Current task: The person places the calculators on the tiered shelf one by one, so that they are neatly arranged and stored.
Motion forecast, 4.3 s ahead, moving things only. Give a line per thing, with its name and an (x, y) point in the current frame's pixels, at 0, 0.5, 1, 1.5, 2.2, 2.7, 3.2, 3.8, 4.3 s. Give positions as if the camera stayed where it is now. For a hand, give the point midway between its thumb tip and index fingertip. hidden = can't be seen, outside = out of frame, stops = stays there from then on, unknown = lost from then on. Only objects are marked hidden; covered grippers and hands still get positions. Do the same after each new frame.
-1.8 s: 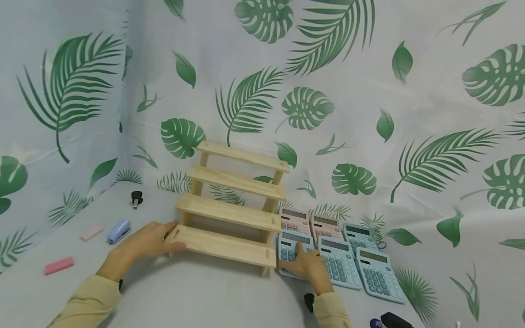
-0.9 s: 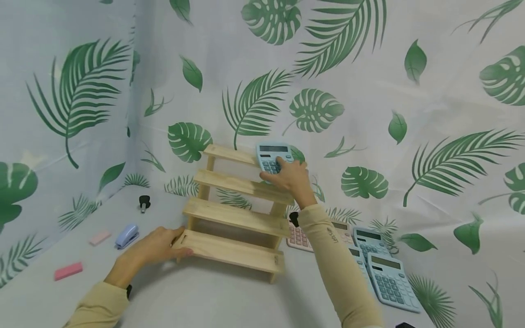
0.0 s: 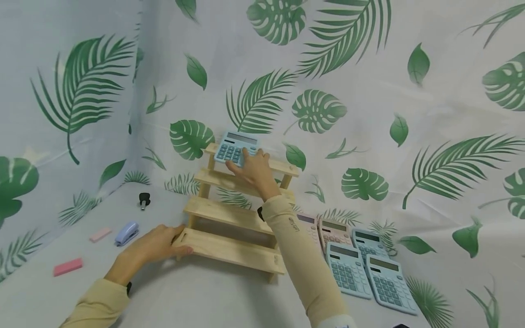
light blue calculator: (349, 270) (349, 270) (349, 270) (345, 270) (318, 193) (286, 161) (278, 159) stops
right hand: (246, 155) (310, 197) (349, 266) (344, 266) (323, 196) (292, 165) (283, 161) (309, 176) (350, 233)

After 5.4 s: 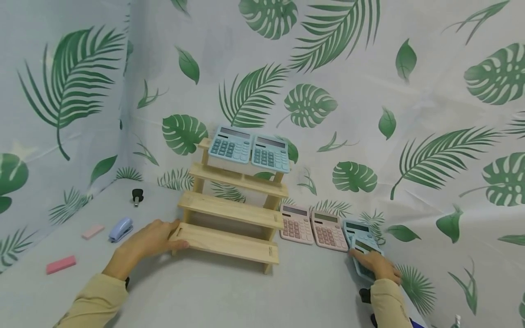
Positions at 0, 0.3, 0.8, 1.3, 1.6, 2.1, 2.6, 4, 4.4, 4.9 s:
light blue calculator: (368, 258) (346, 232) (288, 202) (261, 189) (251, 182) (231, 177) (219, 172) stops
right hand: (371, 253) (350, 226) (294, 202) (266, 188) (257, 180) (236, 181) (224, 176) (300, 220) (296, 226) (295, 231)

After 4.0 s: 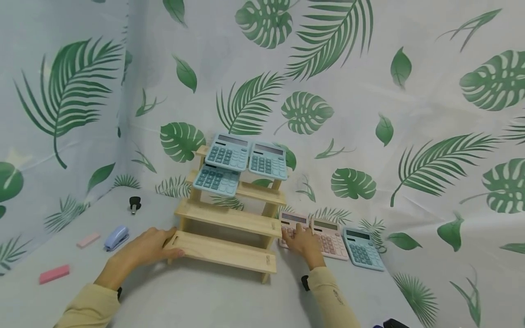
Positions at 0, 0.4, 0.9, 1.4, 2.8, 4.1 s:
pink calculator: (294, 230) (294, 229) (292, 232) (303, 211) (259, 191) (259, 188)
right hand: (299, 227) (294, 233) (294, 238) (308, 218) (262, 197) (292, 196)

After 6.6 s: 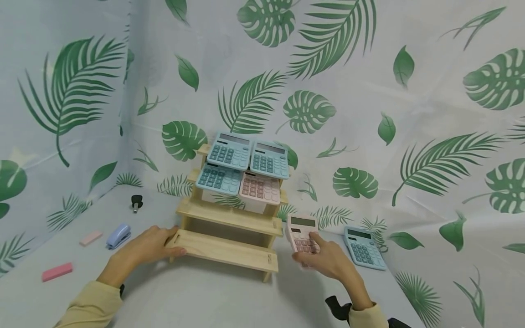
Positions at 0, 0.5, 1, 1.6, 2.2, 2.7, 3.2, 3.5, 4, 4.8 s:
pink calculator: (304, 237) (263, 234) (242, 218) (212, 211) stops
light blue calculator: (364, 249) (364, 249) (364, 249) (364, 249) (364, 249) (364, 249) (361, 243) (359, 243) (333, 230) hidden
right hand: (307, 243) (274, 242) (246, 222) (221, 216) (252, 228) (335, 228) (364, 248) (362, 247) (341, 235) unknown

